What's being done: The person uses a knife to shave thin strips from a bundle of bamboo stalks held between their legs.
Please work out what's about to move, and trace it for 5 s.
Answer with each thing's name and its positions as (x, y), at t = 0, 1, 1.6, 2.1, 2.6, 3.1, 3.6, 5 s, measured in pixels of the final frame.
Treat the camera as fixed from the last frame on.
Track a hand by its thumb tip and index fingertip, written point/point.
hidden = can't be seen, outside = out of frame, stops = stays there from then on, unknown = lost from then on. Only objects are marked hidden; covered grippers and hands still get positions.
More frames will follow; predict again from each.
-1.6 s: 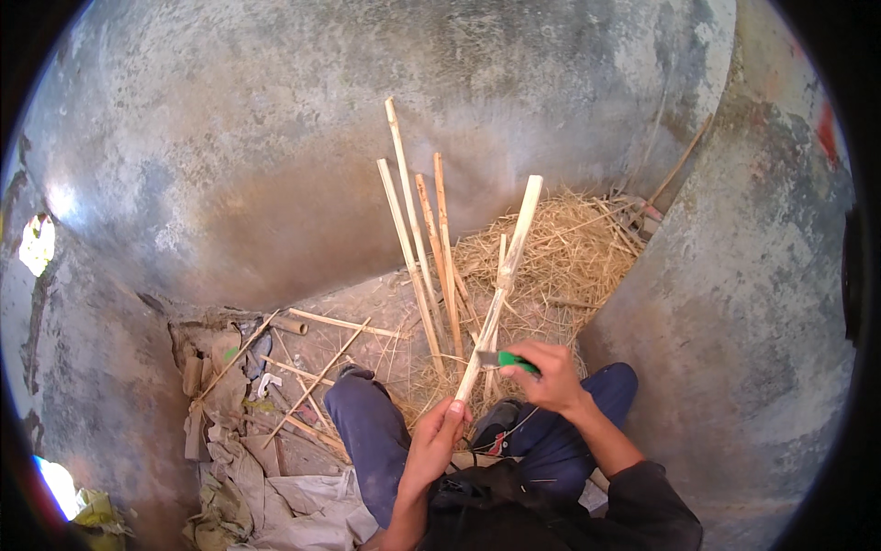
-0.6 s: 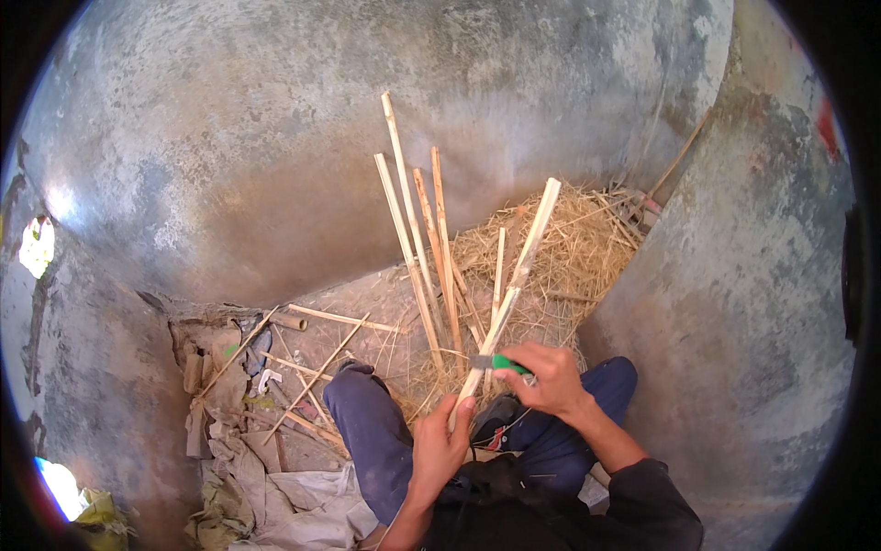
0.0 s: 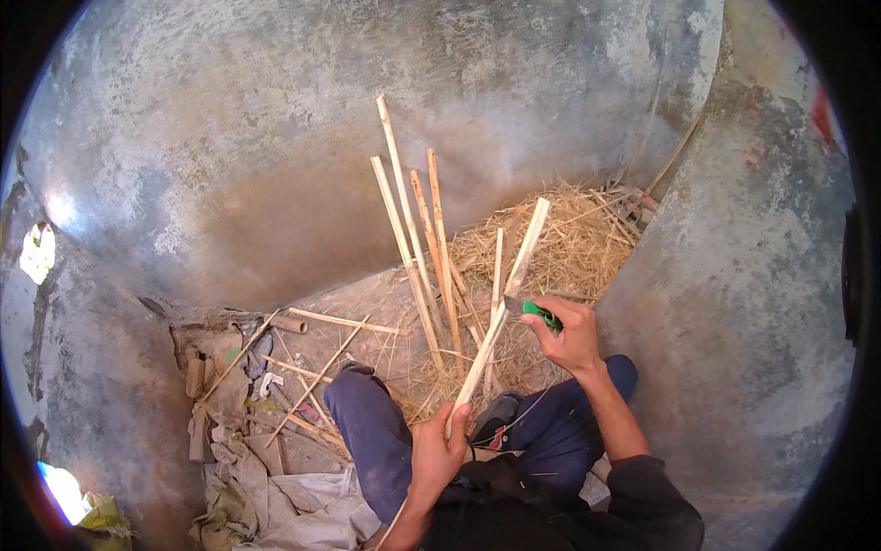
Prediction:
long pale bamboo strip: (485, 353) (487, 355) (476, 352) (486, 351) (481, 341) (478, 338) (489, 333) (481, 341)
green utility knife: (537, 311) (537, 305) (561, 311) (548, 304) (548, 297) (539, 327) (497, 367) (546, 321)
left hand: (466, 406)/(466, 415) (468, 398)/(466, 401) (457, 400)/(456, 392) (466, 406)/(465, 395) (456, 406)/(472, 405) (455, 401)/(471, 399) (468, 393)/(477, 392) (460, 399)/(463, 395)
right hand: (524, 319)/(529, 308) (514, 327)/(521, 315) (553, 295)/(538, 295) (518, 304)/(520, 304) (534, 303)/(540, 283) (524, 335)/(529, 320) (488, 380)/(494, 360) (517, 322)/(525, 299)

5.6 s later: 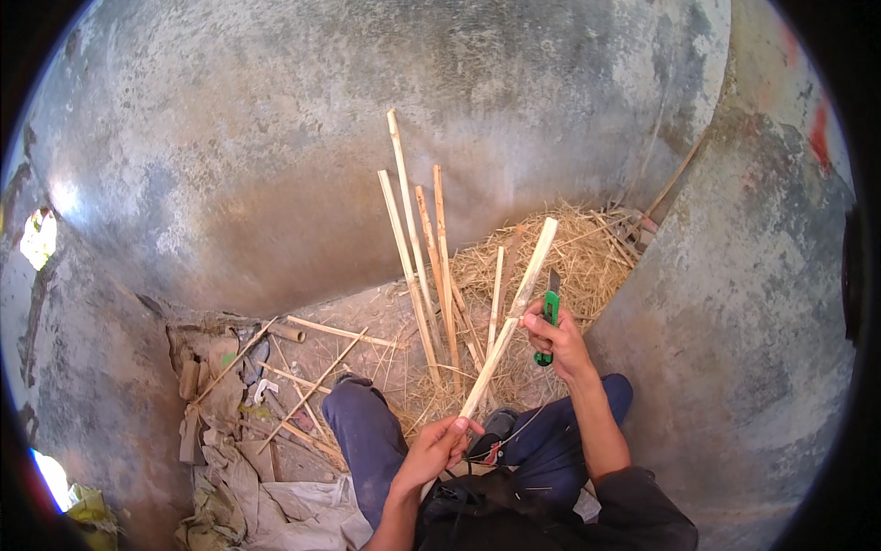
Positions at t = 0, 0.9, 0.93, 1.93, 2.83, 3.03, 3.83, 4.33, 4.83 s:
long pale bamboo strip: (494, 358) (496, 354) (497, 354) (522, 289) (524, 253) (528, 227) (526, 209) (538, 236) (542, 270)
green utility knife: (549, 317) (549, 321) (550, 320) (597, 221) (561, 277) (561, 276) (494, 381) (545, 303) (550, 302)
left hand: (463, 418)/(480, 430) (473, 405)/(469, 384) (474, 406)/(469, 385) (411, 455)/(410, 441) (471, 400)/(474, 398) (484, 384)/(482, 378) (496, 389)/(476, 382) (475, 404)/(465, 415) (465, 429)/(460, 438)
right hand: (532, 315)/(528, 319) (519, 322)/(516, 306) (521, 320)/(517, 304) (593, 187)/(585, 181) (519, 272)/(539, 232) (521, 267)/(536, 226) (489, 391)/(498, 369) (531, 310)/(540, 297) (525, 301)/(515, 291)

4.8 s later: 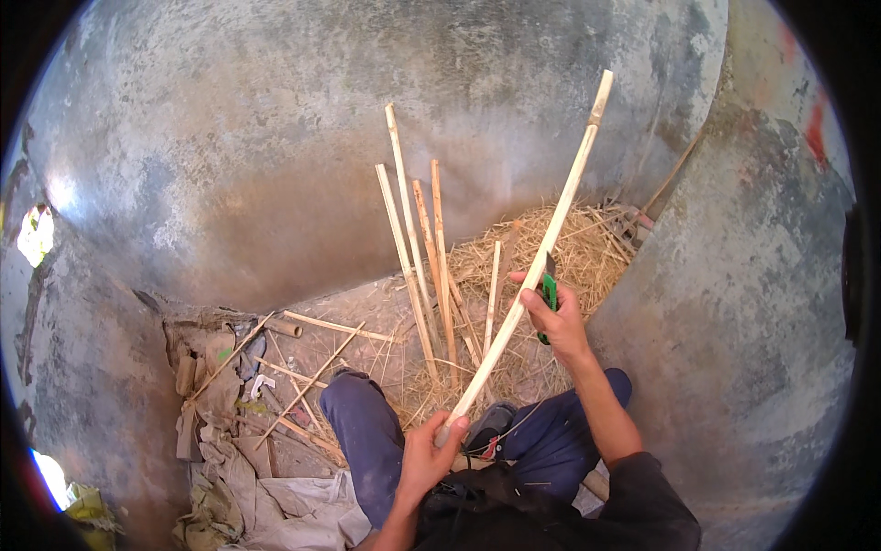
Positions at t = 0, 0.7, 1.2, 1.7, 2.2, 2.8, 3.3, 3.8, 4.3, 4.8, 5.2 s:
long pale bamboo strip: (541, 262) (535, 244) (533, 249) (539, 242) (518, 252) (484, 306) (496, 298) (511, 282) (522, 263) (522, 251) (515, 263)
green utility knife: (549, 293) (551, 314) (532, 321) (498, 368) (497, 355) (539, 260) (549, 268) (572, 245) (545, 283) (479, 385) (484, 373)
left hand: (464, 421)/(459, 430) (473, 383)/(479, 384) (491, 387)/(490, 371) (498, 383)/(491, 377) (467, 383)/(480, 394) (430, 426)/(453, 443) (418, 419)/(445, 428) (440, 421)/(428, 426) (450, 408)/(440, 410) (461, 398)/(468, 413) (456, 389)/(458, 410)
right hand: (524, 293)/(514, 282) (515, 319)/(508, 300) (519, 333)/(519, 317) (494, 378)/(500, 361) (493, 364)/(501, 347) (533, 264)/(527, 262) (523, 260)/(516, 255) (546, 228)/(541, 208) (542, 289)/(533, 279) (469, 397)/(480, 377) (472, 385)/(485, 365)

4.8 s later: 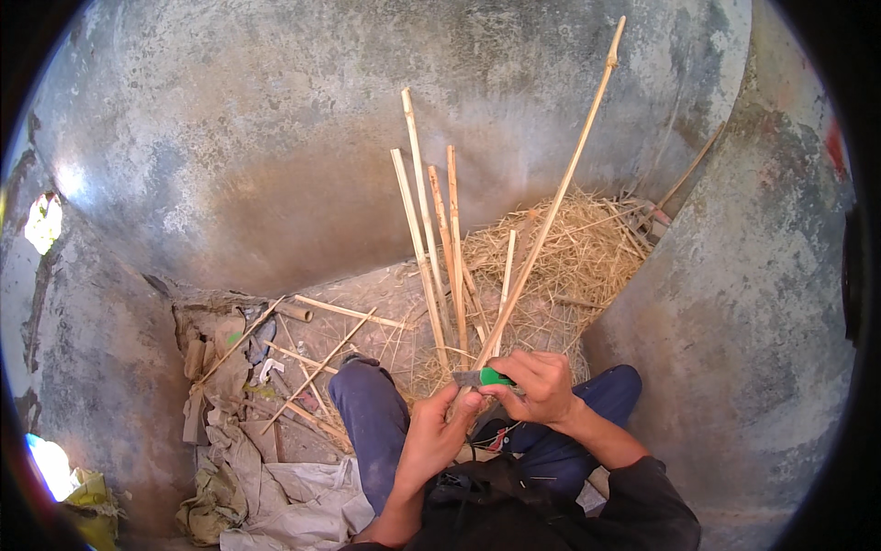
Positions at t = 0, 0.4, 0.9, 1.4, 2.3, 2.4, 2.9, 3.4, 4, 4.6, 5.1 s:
long pale bamboo strip: (540, 241) (532, 253) (524, 288) (514, 295) (528, 293) (526, 295) (512, 299) (528, 279) (535, 278) (504, 315) (514, 292)
green utility knife: (491, 377) (497, 365) (560, 284) (543, 290) (570, 281) (574, 280) (561, 297) (555, 314) (515, 353) (567, 260) (503, 362)
left hand: (473, 390)/(479, 405) (468, 381)/(468, 402) (460, 415)/(455, 432) (442, 420)/(436, 433) (427, 432)/(433, 464) (426, 429)/(433, 462) (458, 379)/(454, 360) (474, 363)/(485, 382) (491, 373)/(486, 372) (464, 404)/(464, 408) (483, 381)/(471, 377)
right hand: (481, 390)/(493, 369) (484, 378)/(498, 357) (548, 288)/(556, 278) (527, 300)/(537, 288) (549, 273)/(536, 265) (551, 271)/(541, 262) (525, 296)/(523, 288) (542, 324)/(544, 314) (507, 363)/(520, 343) (560, 264)/(557, 262) (492, 374)/(502, 355)

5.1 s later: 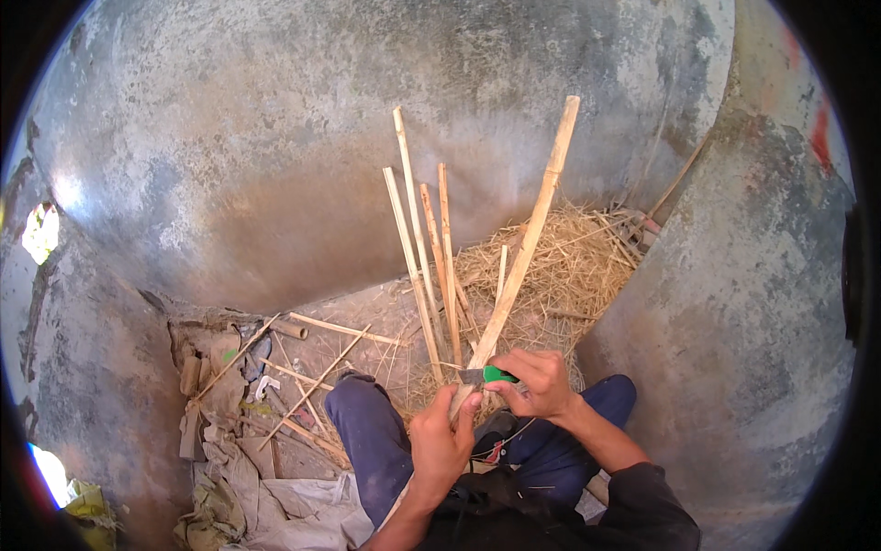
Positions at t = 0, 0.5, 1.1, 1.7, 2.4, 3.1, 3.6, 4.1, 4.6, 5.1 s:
long pale bamboo strip: (504, 306) (492, 332) (503, 310) (482, 339) (506, 339) (497, 305) (538, 264) (531, 231) (534, 211) (532, 230)
green utility knife: (496, 375) (550, 281) (492, 369) (539, 266) (535, 339) (541, 302) (588, 262) (514, 359) (494, 377) (543, 320)
left hand: (477, 393)/(464, 390) (459, 412)/(459, 424) (475, 395)/(461, 405) (448, 428)/(441, 441) (464, 401)/(481, 417) (436, 441)/(451, 438) (451, 434)/(453, 422) (472, 397)/(467, 390) (486, 387)/(472, 389) (474, 400)/(467, 402)
right hand: (485, 386)/(494, 368) (545, 284)/(541, 288) (483, 379)/(492, 365) (531, 270)/(538, 268) (505, 336)/(498, 324) (507, 301)/(504, 271) (552, 251)/(557, 231) (504, 368)/(511, 351) (490, 386)/(498, 367) (527, 328)/(537, 316)

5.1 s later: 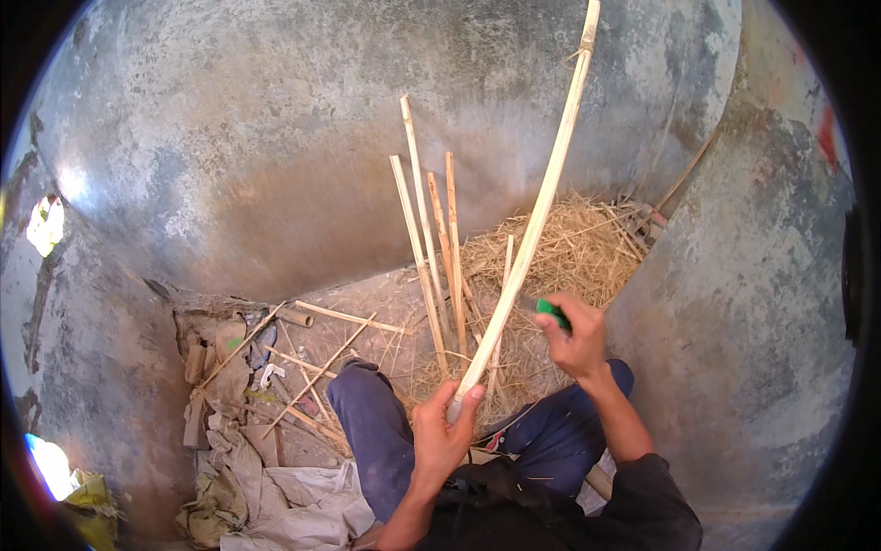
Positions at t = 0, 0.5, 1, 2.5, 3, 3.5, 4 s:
long pale bamboo strip: (538, 218) (559, 230) (534, 279) (514, 252) (518, 259) (495, 280) (518, 261)
green utility knife: (548, 309) (569, 286) (542, 324) (499, 369) (492, 372) (547, 306) (490, 383)
left hand: (477, 388)/(471, 390) (477, 404)/(471, 396) (477, 362)/(470, 358) (479, 386)/(472, 392) (475, 383)/(467, 404) (461, 403)/(449, 418) (494, 387)/(470, 387)
right hand: (532, 317)/(542, 305) (530, 290)/(525, 276) (506, 325)/(505, 314) (492, 378)/(499, 362) (494, 368)/(500, 354) (538, 309)/(540, 308) (483, 392)/(490, 377)

